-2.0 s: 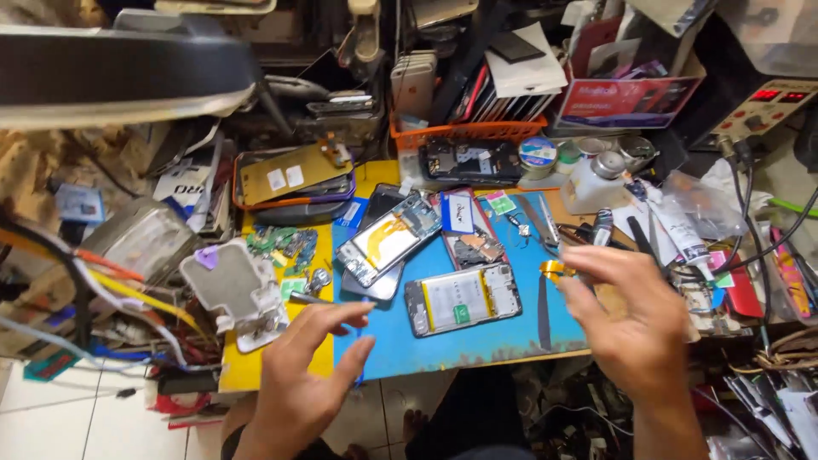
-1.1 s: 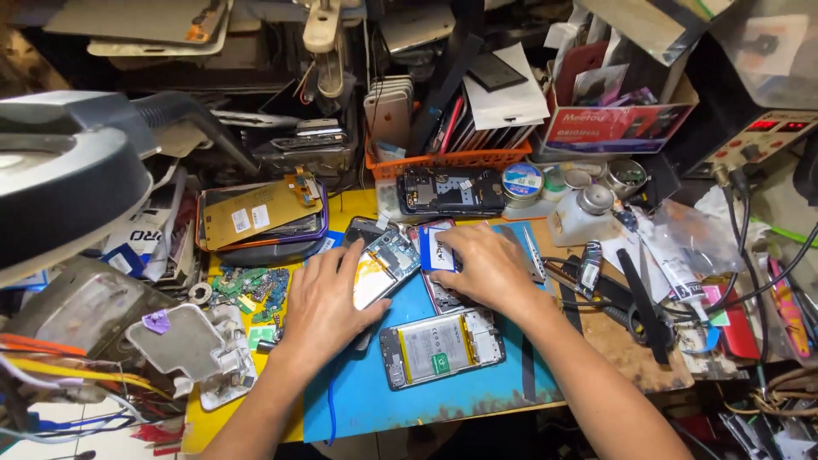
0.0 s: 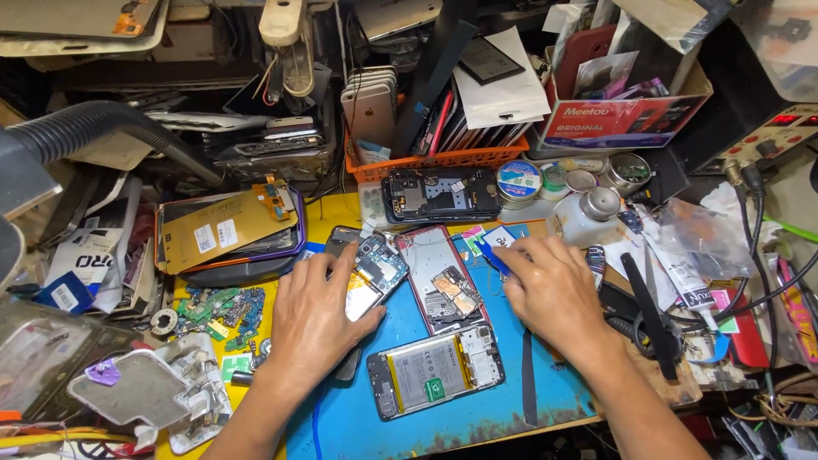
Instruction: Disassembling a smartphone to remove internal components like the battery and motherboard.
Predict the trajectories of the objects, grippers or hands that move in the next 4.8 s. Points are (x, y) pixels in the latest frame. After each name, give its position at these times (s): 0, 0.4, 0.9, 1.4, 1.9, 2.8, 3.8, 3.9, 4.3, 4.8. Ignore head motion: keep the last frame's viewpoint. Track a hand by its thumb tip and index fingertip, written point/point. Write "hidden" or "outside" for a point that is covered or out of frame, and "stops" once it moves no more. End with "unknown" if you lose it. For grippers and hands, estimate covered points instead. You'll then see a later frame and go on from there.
opened blue phone with curved yellow ribbon: (362, 281) (360, 282) (346, 297) stops
tiny silver phone component: hidden hidden (484, 290) (476, 318) (468, 324) (469, 333) (472, 336) (472, 337) (494, 317) (495, 317)
left hand: (380, 310)/(352, 243) (382, 310)/(351, 244) (433, 303)/(437, 279) (472, 325)/(470, 329) (459, 326)/(460, 333) (465, 336)/(465, 343) (468, 341)/(467, 345) (469, 341)/(466, 346) (450, 319)/(456, 294) (425, 318)/(419, 309)
right hand: (511, 271)/(497, 253) (475, 266)/(478, 258) (494, 291)/(485, 287) (486, 325)/(476, 319) (477, 334)/(474, 313) (478, 341)/(475, 326) (480, 344)/(477, 331) (481, 344)/(478, 332) (509, 325)/(508, 313) (516, 328)/(514, 312)

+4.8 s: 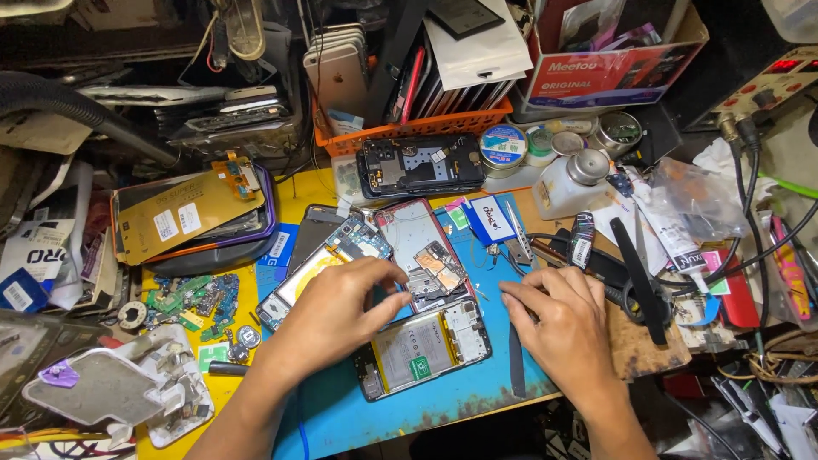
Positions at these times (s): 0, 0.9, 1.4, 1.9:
blue battery with white label: (489, 218) (489, 218) (495, 215) (484, 251)
left hand: (407, 298)/(401, 289) (418, 335)/(394, 333) (416, 330)/(403, 318) (419, 327)/(408, 311)
right hand: (504, 302)/(502, 287) (483, 331)/(483, 316) (486, 242)/(492, 235) (497, 274)/(496, 267)

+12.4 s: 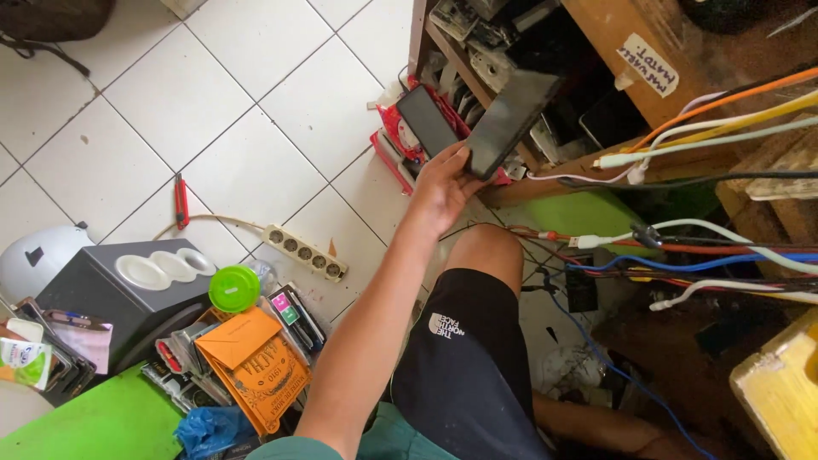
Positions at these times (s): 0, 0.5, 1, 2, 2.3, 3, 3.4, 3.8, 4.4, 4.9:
Oppo phone body with battery and copper shield: (511, 121) (383, 171) (491, 309) outside outside outside outside outside outside outside
dark purple phone back cover: hidden (396, 180) (507, 312) outside outside outside outside outside outside outside
left hand: (467, 150)/(475, 141) (426, 198)/(461, 170) (485, 313)/(509, 296) outside outside outside outside outside outside outside

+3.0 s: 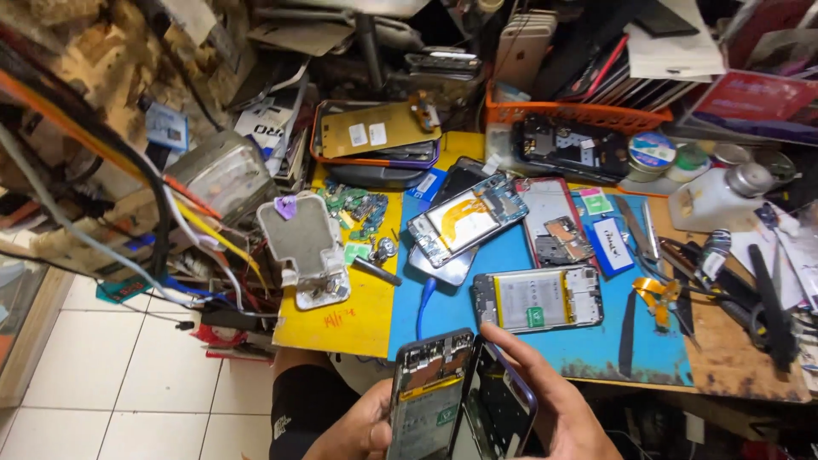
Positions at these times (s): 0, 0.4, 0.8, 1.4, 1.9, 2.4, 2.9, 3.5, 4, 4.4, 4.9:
Oppo phone body with battery and copper shield: (428, 399) (369, 309) (353, 336) (334, 319) (373, 297) (412, 288) (434, 285) (453, 287) (456, 288) (458, 291) (460, 293)
dark purple phone back cover: (496, 406) (526, 313) (431, 322) (475, 238) (443, 221) (468, 214) stops
left hand: (394, 404)/(460, 364) (332, 331)/(401, 296) (304, 331)/(388, 312) (286, 321)/(358, 294) (332, 290)/(405, 278) (377, 276)/(442, 273) (406, 277)/(460, 280) (438, 281)/(478, 284) (436, 280)/(483, 290) (441, 284)/(485, 292) (449, 287)/(488, 298)
right hand: (501, 446)/(483, 323) (531, 334)/(554, 238) (415, 362)/(461, 310) (476, 280)/(518, 246) (431, 246)/(435, 200) (480, 213)/(475, 206) (475, 259)/(481, 255) (491, 257)/(493, 248) (491, 261)/(495, 254) (491, 270)/(496, 264) (487, 265)/(490, 258)

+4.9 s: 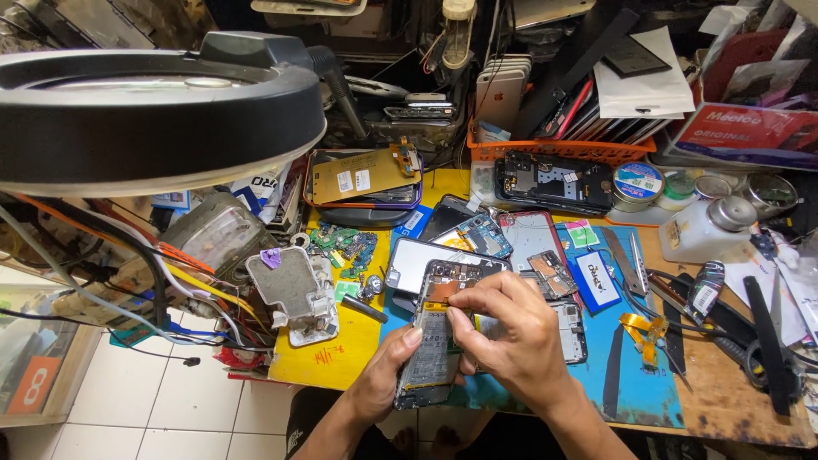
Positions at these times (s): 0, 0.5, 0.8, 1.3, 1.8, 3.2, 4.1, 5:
left hand: (420, 330)/(462, 338) (428, 335)/(466, 361) (424, 333)/(465, 349) (412, 327)/(465, 338) (427, 337)/(467, 341) (427, 359)/(465, 343) (396, 332)/(460, 336) (441, 331)/(469, 321)
right hand: (453, 310)/(456, 303) (461, 314)/(464, 314) (460, 316)/(465, 313) (474, 296)/(477, 286) (469, 294)/(470, 282) (475, 301)/(476, 297) (501, 307)/(499, 292) (637, 270)/(635, 258)

